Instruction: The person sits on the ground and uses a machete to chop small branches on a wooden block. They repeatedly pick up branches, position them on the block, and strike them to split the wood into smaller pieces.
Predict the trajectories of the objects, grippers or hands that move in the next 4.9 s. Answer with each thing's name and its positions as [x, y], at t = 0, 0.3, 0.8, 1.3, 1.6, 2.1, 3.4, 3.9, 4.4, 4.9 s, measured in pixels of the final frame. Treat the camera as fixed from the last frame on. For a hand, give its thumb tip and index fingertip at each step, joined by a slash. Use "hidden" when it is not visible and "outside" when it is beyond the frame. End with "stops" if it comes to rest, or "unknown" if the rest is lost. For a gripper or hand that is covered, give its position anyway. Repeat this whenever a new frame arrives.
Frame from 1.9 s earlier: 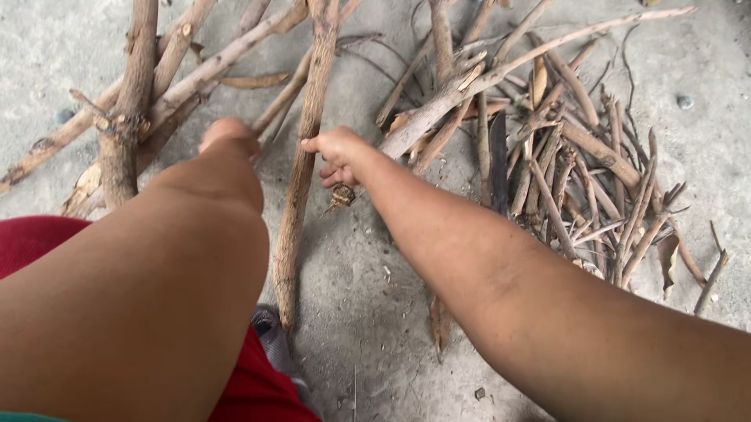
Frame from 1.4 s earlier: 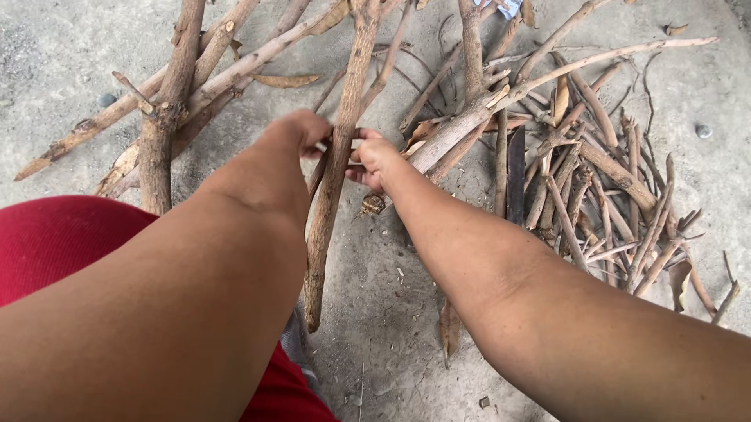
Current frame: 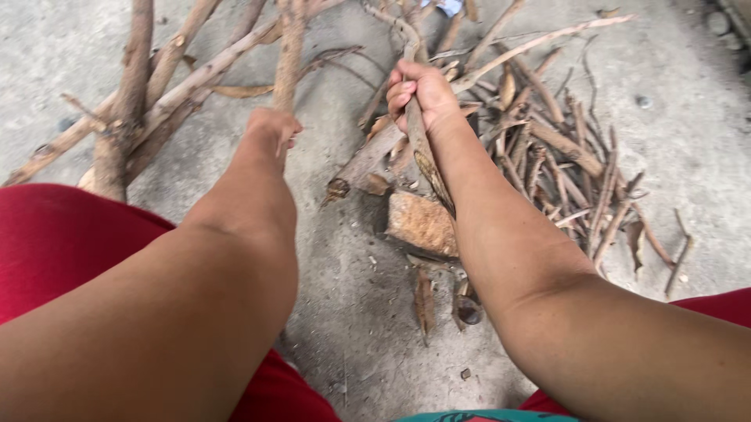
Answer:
black-bladed machete: [476, 217] [476, 217] [476, 217] [476, 217] [476, 217] [483, 241] [578, 166] [495, 233] [486, 237] [488, 236]
long brown forked branch: [287, 70] [314, 69] [408, 178] stops
thin curved branch: [411, 82] [424, 129] [491, 153] [596, 217] [472, 189] [457, 203] [485, 223] [474, 237] [466, 232] [458, 232]
left hand: [304, 123]/[300, 124] [306, 111]/[280, 82] [404, 170]/[388, 139] [485, 225]/[474, 237] [469, 250]/[460, 260] [413, 254]/[409, 265] [428, 263]/[419, 288] [431, 266]/[421, 288] [429, 262]/[419, 269] [429, 259]/[420, 255]
right hand: [399, 64]/[402, 74] [401, 178]/[407, 173] [468, 228]/[468, 220] [566, 228]/[552, 222] [493, 251]/[492, 256] [460, 282]/[456, 283] [526, 213]/[535, 220] [468, 308]/[471, 312] [465, 298]/[465, 300] [464, 289]/[462, 299]

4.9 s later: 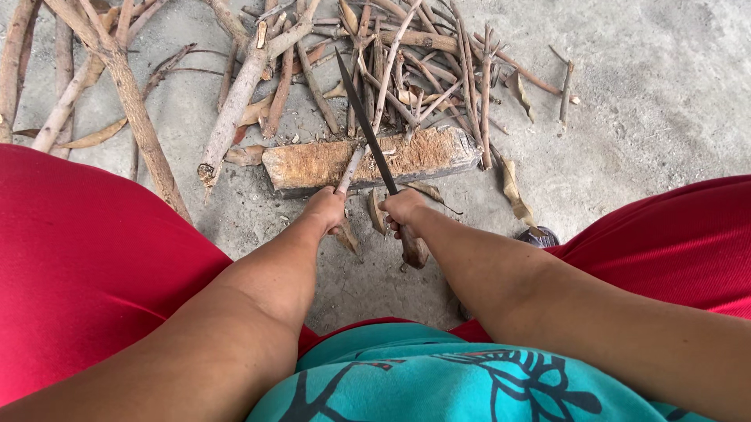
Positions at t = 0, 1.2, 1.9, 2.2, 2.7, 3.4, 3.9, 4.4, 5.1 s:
black-bladed machete: [374, 147] [381, 60] [395, 62] [391, 162] outside [408, 20] [363, 141] [367, 151] [366, 156]
thin curved branch: [357, 158] [354, 143] [359, 150] [357, 158] [352, 147] [345, 151] [346, 154] [344, 159] [348, 164]
right hand: [378, 204]/[383, 214] [388, 113]/[388, 140] [394, 110]/[390, 135] [380, 166]/[403, 184] [408, 4]/[402, 47] [393, 41]/[390, 77] [384, 193]/[389, 215] [390, 210]/[394, 230] [388, 205]/[397, 222]

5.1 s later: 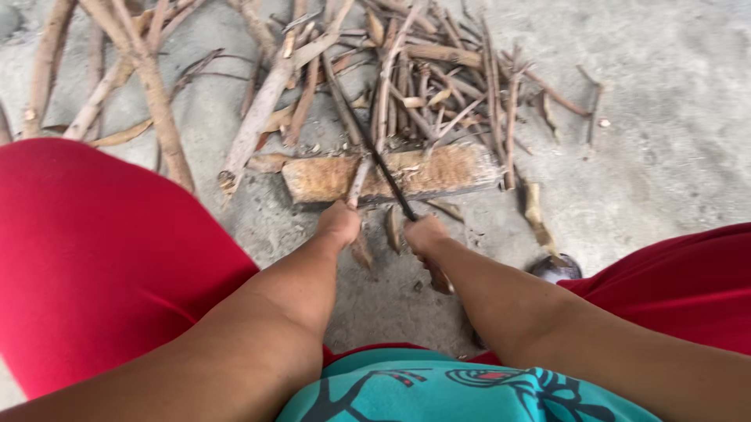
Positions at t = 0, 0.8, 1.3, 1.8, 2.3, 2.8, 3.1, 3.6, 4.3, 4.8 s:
black-bladed machete: [380, 164] [385, 168] [374, 133] [379, 175] [386, 175] [409, 144] stops
thin curved branch: [361, 171] [348, 207] [348, 200] [345, 212] [339, 216] [339, 226] [340, 223] [342, 190] [340, 61] [340, 61]
wooden chopping block: [391, 175] [391, 175] [391, 175] [391, 175] [391, 175] [391, 175] [391, 175] [391, 175] [410, 188] [414, 188]
left hand: [350, 199]/[345, 207] [353, 194]/[359, 205] [351, 191]/[361, 197] [351, 196]/[356, 212] [344, 197]/[351, 213] [342, 202]/[350, 206] [339, 198]/[345, 197] [346, 184]/[344, 179] [357, 177]/[333, 170] [358, 202]/[343, 193]
right hand: [400, 213]/[409, 231] [417, 223]/[428, 242] [397, 187]/[400, 209] [401, 230]/[406, 250] [401, 226]/[409, 244] [404, 204]/[410, 223] [395, 195]/[412, 178] [342, 241]/[345, 239] [389, 133]/[396, 129] [389, 180]/[393, 171]

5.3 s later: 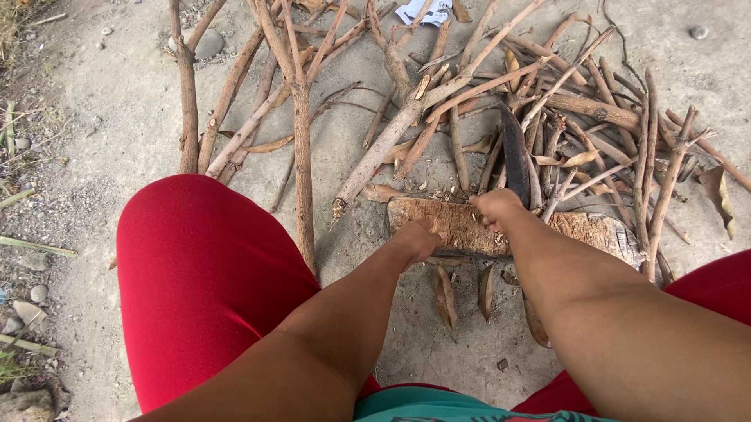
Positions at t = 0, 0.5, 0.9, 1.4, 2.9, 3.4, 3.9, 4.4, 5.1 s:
black-bladed machete: [518, 188] [518, 188] [518, 188] [518, 188] [510, 200] [512, 175] [526, 169] [523, 137] [449, 197]
thin pale crooked stick: [536, 108] [498, 97] [477, 158] [460, 166] [458, 180] [454, 193] [467, 173] [432, 171] [427, 188]
wooden chopping block: [514, 233] [501, 228] [477, 199] stops
left hand: [444, 238]/[430, 223] [448, 230]/[440, 222] [434, 235]/[433, 243] [441, 225]/[448, 239] [429, 247]/[432, 261] [435, 260]/[440, 271] [441, 230]/[445, 235] [412, 223]/[415, 230] [422, 218]/[421, 226]
right hand: [474, 202]/[483, 212] [474, 157]/[467, 154] [453, 252]/[451, 248] [443, 255]/[446, 251] [484, 242]/[491, 243] [495, 224]/[501, 240] [508, 220]/[512, 237] [499, 178]/[498, 197] [456, 248]/[462, 256]

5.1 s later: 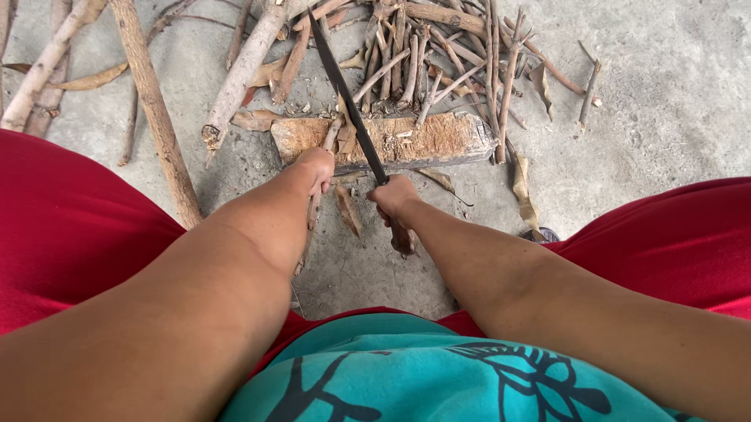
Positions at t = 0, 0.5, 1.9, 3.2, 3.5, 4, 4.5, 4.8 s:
black-bladed machete: [358, 129] [360, 123] [386, 121] [427, 15] [391, 113] [373, 111] [405, 54] [383, 116]
thin pale crooked stick: [332, 135] [333, 146] [362, 116] [355, 106] [355, 103] [359, 107] [361, 112] [356, 116]
left hand: [330, 170]/[330, 179] [334, 167]/[334, 178] [342, 162]/[340, 165] [343, 139]/[340, 144] [342, 142]/[340, 149] [343, 145]/[343, 152] [348, 143]/[350, 150] [348, 146]/[351, 153]
right hand: [369, 195]/[375, 202] [395, 198]/[403, 205] [398, 184]/[403, 200] [415, 55]/[410, 87] [383, 131]/[392, 168] [394, 169]/[402, 187] [397, 103]/[390, 125] [394, 174]/[398, 189]

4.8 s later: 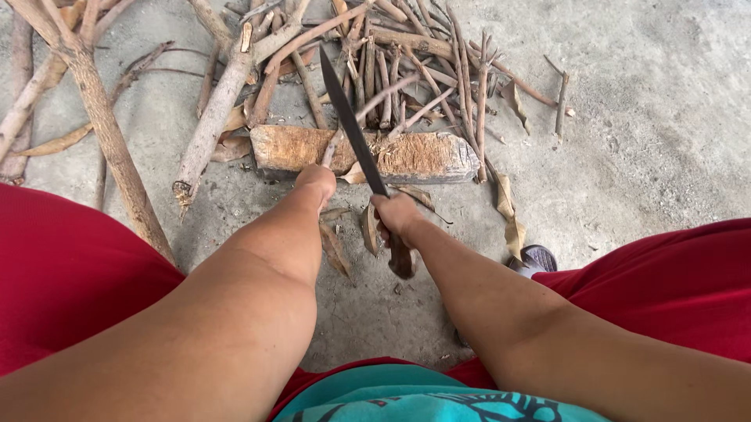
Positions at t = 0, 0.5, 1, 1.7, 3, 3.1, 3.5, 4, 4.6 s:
black-bladed machete: [358, 147] [355, 148] [363, 146] [428, 117] [357, 141] [357, 141] [362, 136] [366, 136] [368, 131]
thin pale crooked stick: [333, 144] [332, 145] [309, 182] [291, 208] [381, 57] [389, 55] [422, 46] stops
thick pale forked branch: [229, 87] [229, 87] [229, 87] [229, 87] [229, 87] [241, 92] [243, 78] [282, 80] [187, 71]
left hand: [327, 175]/[331, 181] [324, 173]/[330, 179] [310, 180]/[317, 184] [292, 177]/[298, 181] [269, 140]/[263, 135] [248, 136]/[238, 134] [243, 146]/[209, 136] [283, 157]/[268, 160] [106, 162]/[82, 172]
right hand: [375, 201]/[380, 217] [376, 197]/[381, 214] [383, 209]/[387, 225] [408, 171]/[401, 183] [383, 60]/[381, 81] [390, 71]/[401, 83] [347, 200]/[370, 195] [346, 203]/[359, 198] [346, 200]/[363, 199]

